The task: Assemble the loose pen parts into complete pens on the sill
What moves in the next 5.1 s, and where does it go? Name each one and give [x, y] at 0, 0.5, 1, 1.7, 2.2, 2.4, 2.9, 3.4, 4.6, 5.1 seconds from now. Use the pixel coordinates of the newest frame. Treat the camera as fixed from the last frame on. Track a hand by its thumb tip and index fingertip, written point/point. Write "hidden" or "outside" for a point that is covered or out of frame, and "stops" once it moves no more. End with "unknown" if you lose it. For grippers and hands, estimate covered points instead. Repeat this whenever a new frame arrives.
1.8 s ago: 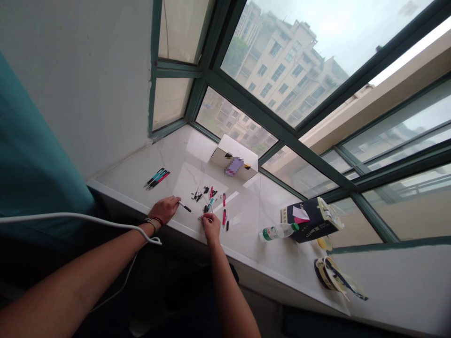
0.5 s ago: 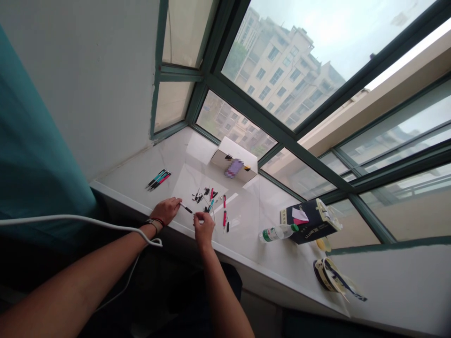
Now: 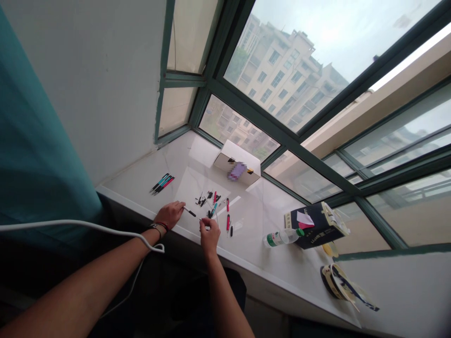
right hand: [203, 222]/[202, 220] [199, 220]/[198, 218] [199, 220]/[197, 219] [194, 222]/[195, 220] [192, 222]/[193, 223] [193, 222]/[193, 223] stops

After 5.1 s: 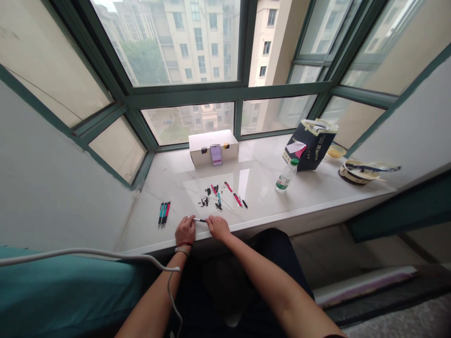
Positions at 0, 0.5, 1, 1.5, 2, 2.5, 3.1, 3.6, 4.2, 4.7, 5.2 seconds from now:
white pen with black grip: [198, 220] [197, 220] [196, 219] [196, 219] [189, 221] stops
right hand: [207, 220]/[208, 225] [206, 219]/[207, 225] [207, 218]/[207, 221] [207, 216]/[206, 224] [200, 203]/[200, 202] [199, 201]/[195, 200] [200, 194]/[199, 195] [199, 202]/[196, 203] [203, 188]/[202, 188] [222, 192]/[221, 193] [221, 202]/[220, 203]

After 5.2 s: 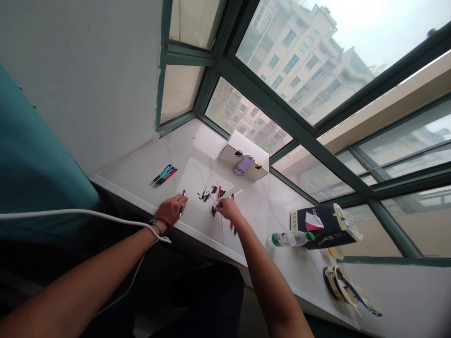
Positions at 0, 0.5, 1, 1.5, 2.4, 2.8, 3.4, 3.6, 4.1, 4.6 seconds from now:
white pen with black grip: [182, 203] [181, 202] [182, 203] [182, 202] [182, 202] [182, 203] [198, 215] [202, 219] stops
left hand: [186, 203]/[187, 201] [185, 203]/[187, 201] [186, 203]/[187, 201] [186, 204]/[187, 201] [185, 204]/[187, 201] [186, 203]/[188, 199] [209, 213]/[209, 216] [213, 218]/[211, 221] [213, 222]/[210, 223] [213, 222]/[209, 221]
right hand: [219, 209]/[218, 209] [218, 215]/[217, 215] [232, 222]/[231, 225] [231, 241]/[229, 242] [233, 223]/[234, 225] [235, 223]/[235, 225] [215, 230]/[216, 230] [215, 231]/[215, 230] [212, 234]/[212, 232] [212, 233]/[211, 232]

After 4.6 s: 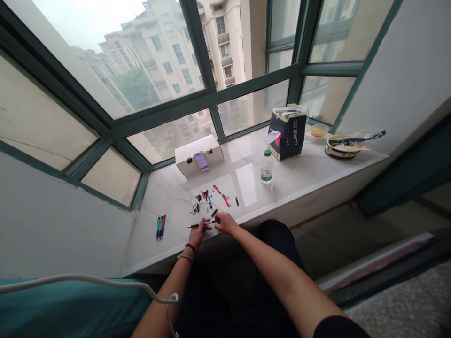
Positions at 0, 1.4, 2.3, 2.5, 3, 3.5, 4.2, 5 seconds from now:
right hand: [217, 224]/[215, 224] [211, 218]/[214, 218] [214, 219]/[213, 221] stops

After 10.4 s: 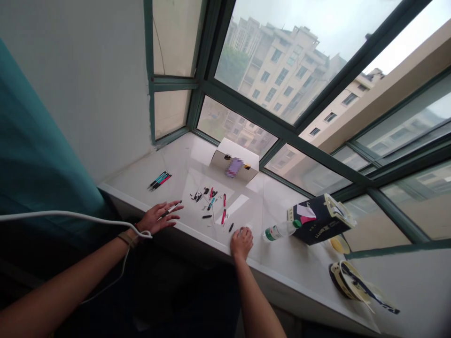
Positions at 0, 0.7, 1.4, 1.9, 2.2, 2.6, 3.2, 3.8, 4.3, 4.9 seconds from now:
white pen with black grip: [170, 210] [171, 201] [163, 206] [168, 188] [170, 180] [173, 186] [171, 185] [169, 180] [168, 181] [167, 185]
left hand: [169, 204]/[179, 201] [176, 208]/[177, 199] [165, 189]/[162, 203] unknown

